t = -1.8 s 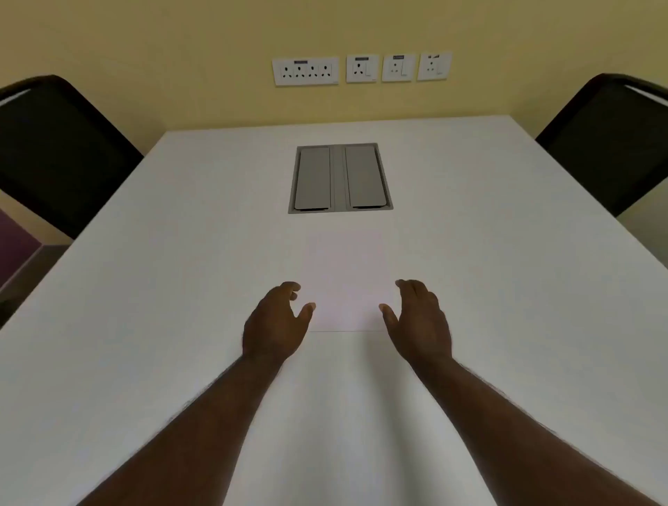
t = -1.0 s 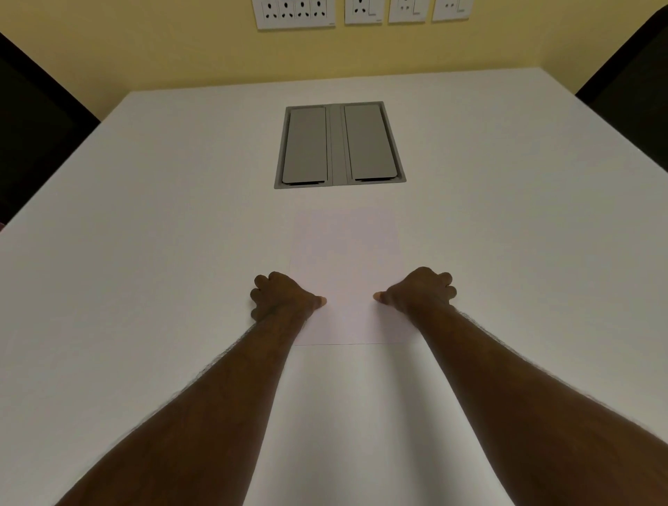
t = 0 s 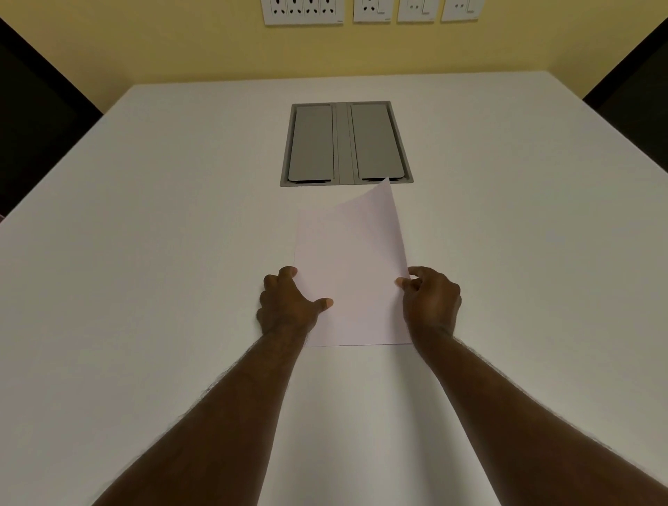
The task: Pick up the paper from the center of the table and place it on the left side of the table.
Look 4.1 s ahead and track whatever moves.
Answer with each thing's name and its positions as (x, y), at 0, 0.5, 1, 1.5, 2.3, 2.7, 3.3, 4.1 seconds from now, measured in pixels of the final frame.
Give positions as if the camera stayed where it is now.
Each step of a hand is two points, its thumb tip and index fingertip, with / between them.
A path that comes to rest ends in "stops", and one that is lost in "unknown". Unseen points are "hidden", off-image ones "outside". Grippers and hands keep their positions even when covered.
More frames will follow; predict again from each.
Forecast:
white sheet of paper: (351, 269) (354, 269) (353, 269) (356, 268) (350, 260) (338, 387) hidden outside
left hand: (329, 297)/(293, 271) (329, 297)/(293, 271) (329, 297)/(294, 270) (323, 280)/(281, 268) (273, 272)/(264, 301) (114, 450)/(135, 470) unknown
right hand: (405, 278)/(410, 270) (405, 278)/(412, 272) (406, 272)/(406, 275) (404, 271)/(410, 290) (423, 285)/(423, 299) (517, 480)/(505, 479) unknown

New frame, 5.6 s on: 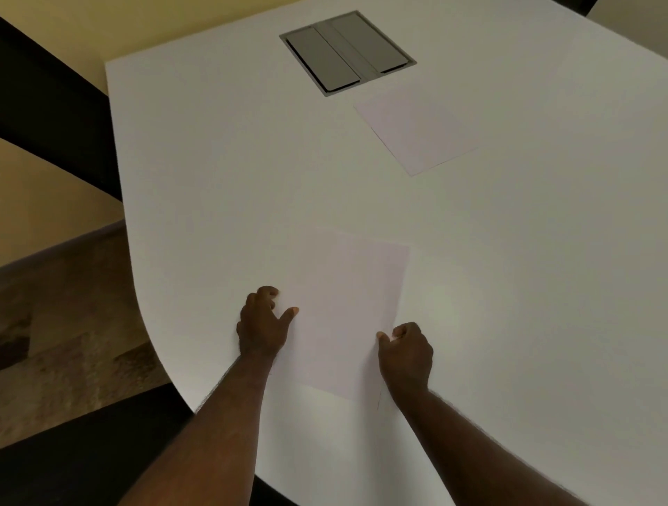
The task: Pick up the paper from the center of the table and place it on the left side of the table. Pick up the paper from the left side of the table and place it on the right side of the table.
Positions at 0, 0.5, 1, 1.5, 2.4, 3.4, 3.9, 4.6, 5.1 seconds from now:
white sheet of paper: (341, 311) (340, 324) (312, 314) stops
left hand: (294, 307)/(279, 295) (296, 316)/(291, 292) (324, 303)/(298, 265) (490, 286)/(427, 220) (570, 195)/(509, 161) (421, 141)/(391, 134) (418, 150)/(385, 137) stops
right hand: (383, 332)/(394, 335) (369, 348)/(376, 328) (396, 334)/(428, 289) (596, 273)/(630, 204) (632, 166)/(645, 108) (456, 128)/(467, 107) (443, 131)/(458, 119) (462, 111)/(455, 113) (456, 111)/(456, 117)

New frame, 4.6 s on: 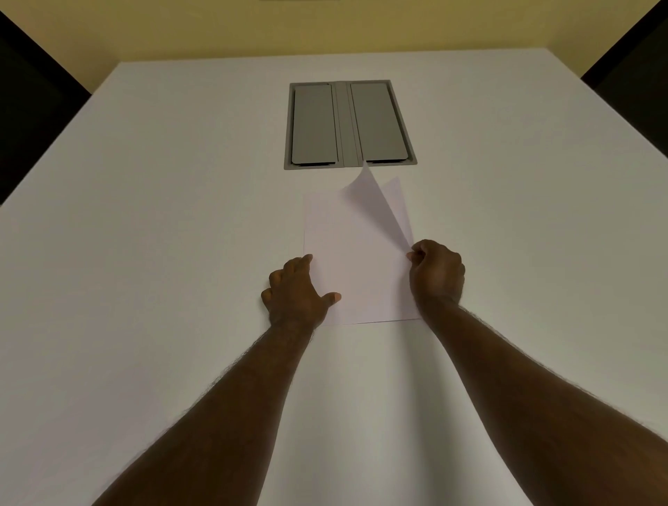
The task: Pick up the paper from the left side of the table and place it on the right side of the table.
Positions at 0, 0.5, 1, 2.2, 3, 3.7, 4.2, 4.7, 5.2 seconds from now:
white sheet of paper: (360, 250) (364, 250) (364, 234) (354, 384) hidden hidden hidden outside outside
left hand: (336, 290)/(304, 252) (337, 290)/(302, 252) (333, 267)/(284, 244) (171, 417)/(165, 449) unknown
right hand: (422, 257)/(413, 255) (417, 253)/(417, 261) (419, 251)/(416, 248) (508, 447)/(491, 449) unknown

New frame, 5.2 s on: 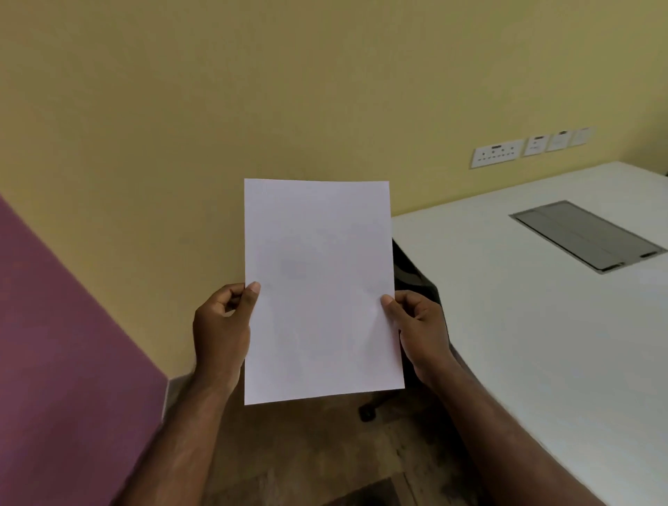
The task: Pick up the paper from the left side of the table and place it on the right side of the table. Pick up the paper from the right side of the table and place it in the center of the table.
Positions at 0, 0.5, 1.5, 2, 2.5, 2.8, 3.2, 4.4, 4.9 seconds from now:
white sheet of paper: (322, 290) (394, 177) (487, 206) (481, 257) (471, 267) stops
left hand: (254, 284)/(255, 288) (354, 163)/(353, 169) (463, 185)/(460, 191) (467, 237)/(464, 238) (462, 254)/(472, 245) (458, 258)/(470, 250) (479, 227)/(495, 221) outside unknown
right hand: (385, 296)/(378, 307) (436, 195)/(430, 200) (504, 225)/(497, 229) (498, 272)/(492, 277) (478, 276)/(495, 276) (475, 276)/(491, 279) (500, 240)/(528, 242) unknown

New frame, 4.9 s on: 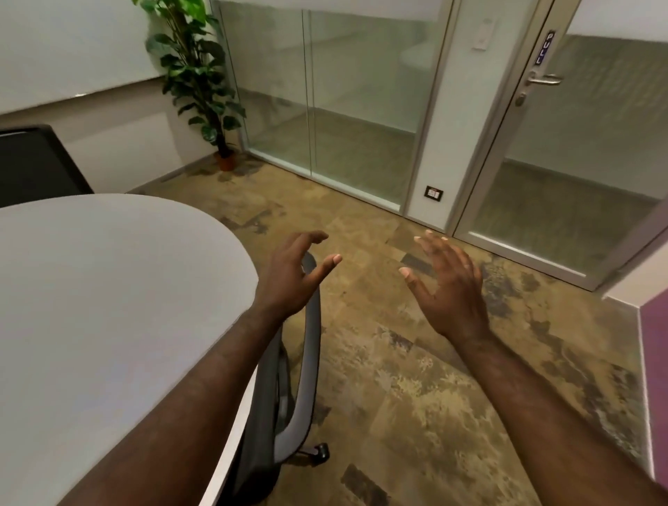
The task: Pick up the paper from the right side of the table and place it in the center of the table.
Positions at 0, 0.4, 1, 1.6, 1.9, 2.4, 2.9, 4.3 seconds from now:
left hand: (339, 253)/(329, 235) (350, 179)/(342, 176) (257, 148)/(248, 148) (177, 171)/(159, 172) (140, 194)/(120, 199) (61, 236)/(41, 246) outside outside
right hand: (407, 266)/(418, 236) (403, 179)/(405, 160) (289, 135)/(283, 125) (184, 145)/(171, 140) (137, 165)/(119, 163) (52, 210)/(31, 210) outside outside

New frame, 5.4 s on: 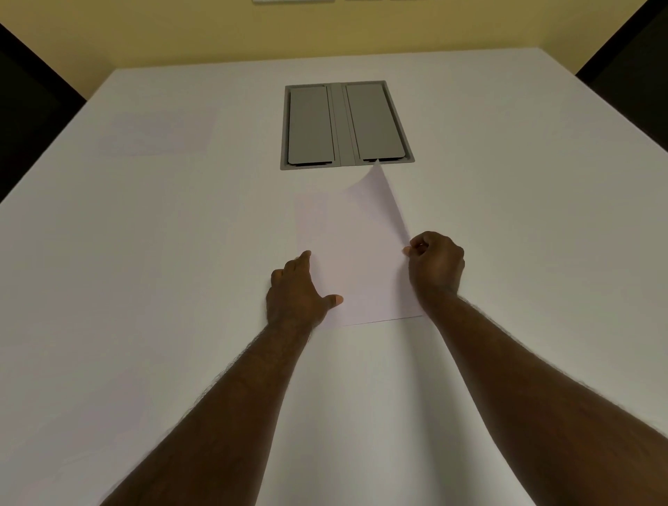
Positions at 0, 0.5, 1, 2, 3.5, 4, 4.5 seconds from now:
white sheet of paper: (360, 250) (359, 249) (360, 224) outside outside outside outside
left hand: (340, 292)/(302, 248) (341, 293)/(299, 246) (300, 238)/(293, 256) unknown
right hand: (415, 252)/(411, 250) (412, 249)/(412, 253) (433, 245)/(428, 240) unknown

